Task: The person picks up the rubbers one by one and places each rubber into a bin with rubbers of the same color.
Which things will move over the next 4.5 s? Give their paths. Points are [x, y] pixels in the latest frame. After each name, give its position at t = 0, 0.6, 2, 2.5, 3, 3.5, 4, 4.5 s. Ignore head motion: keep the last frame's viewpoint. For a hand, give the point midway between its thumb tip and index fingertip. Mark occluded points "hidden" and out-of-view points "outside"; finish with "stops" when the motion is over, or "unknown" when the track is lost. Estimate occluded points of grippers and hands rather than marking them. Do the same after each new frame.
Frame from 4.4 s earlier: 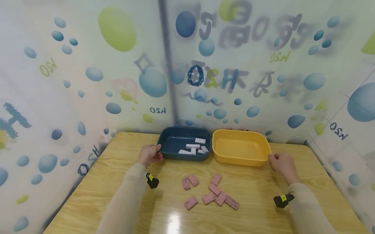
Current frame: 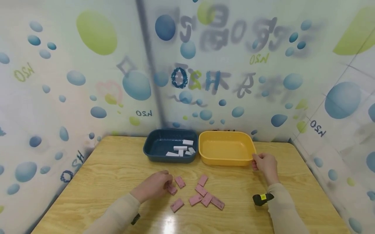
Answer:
pink rectangular eraser: [172, 189] [175, 179] [193, 163] [197, 157] [203, 155] [207, 156] [210, 154] [211, 153]
left hand: [165, 189] [168, 179] [187, 165] [192, 161] [198, 158] [202, 159] [204, 157] [205, 154]

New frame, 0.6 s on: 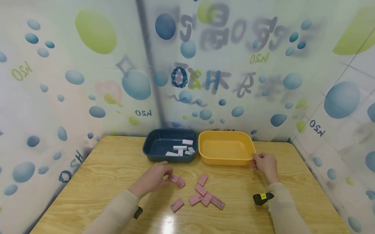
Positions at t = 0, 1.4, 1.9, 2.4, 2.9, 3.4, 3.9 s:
pink rectangular eraser: [175, 179] [193, 163] [197, 157] [203, 155] [207, 155] [210, 154] [211, 152]
left hand: [168, 179] [187, 165] [192, 161] [198, 158] [202, 159] [204, 157] [205, 153]

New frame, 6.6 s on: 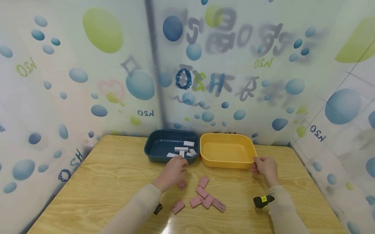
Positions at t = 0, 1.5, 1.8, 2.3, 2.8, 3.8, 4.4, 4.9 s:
pink rectangular eraser: [182, 185] [181, 184] [181, 184] [181, 184] [181, 184] [188, 176] [197, 166] [203, 162]
left hand: [184, 169] [175, 180] [175, 181] [176, 181] [177, 183] [183, 176] [192, 169] [198, 166]

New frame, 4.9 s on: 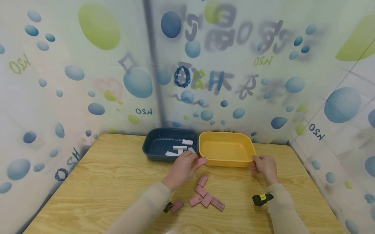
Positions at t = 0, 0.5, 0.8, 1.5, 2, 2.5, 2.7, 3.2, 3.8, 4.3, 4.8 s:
pink rectangular eraser: [202, 161] [206, 159] [207, 158] [209, 156] [211, 155] [212, 152] hidden hidden hidden hidden hidden
left hand: [197, 165] [200, 163] [201, 162] [203, 159] [206, 156] [207, 153] [206, 153] [204, 153] [202, 158] [202, 169] [201, 175]

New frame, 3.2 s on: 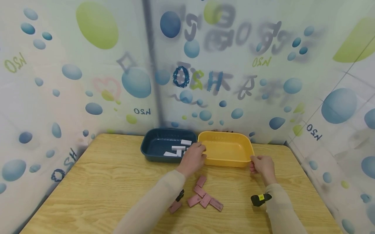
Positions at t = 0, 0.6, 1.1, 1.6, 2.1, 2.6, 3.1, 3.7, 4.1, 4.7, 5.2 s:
left hand: [202, 153] [200, 158] [200, 169] [200, 175] [197, 182] [195, 181] [195, 183] [194, 183] [193, 181] [191, 178] [192, 177]

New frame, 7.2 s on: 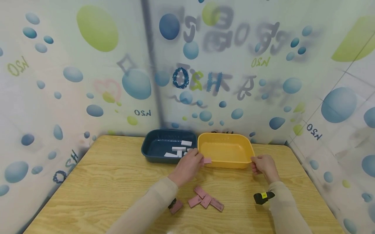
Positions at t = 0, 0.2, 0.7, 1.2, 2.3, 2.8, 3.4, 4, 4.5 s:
left hand: [200, 163] [200, 162] [201, 158] [202, 154] [202, 152] [203, 154] [204, 159] [201, 168] [199, 175]

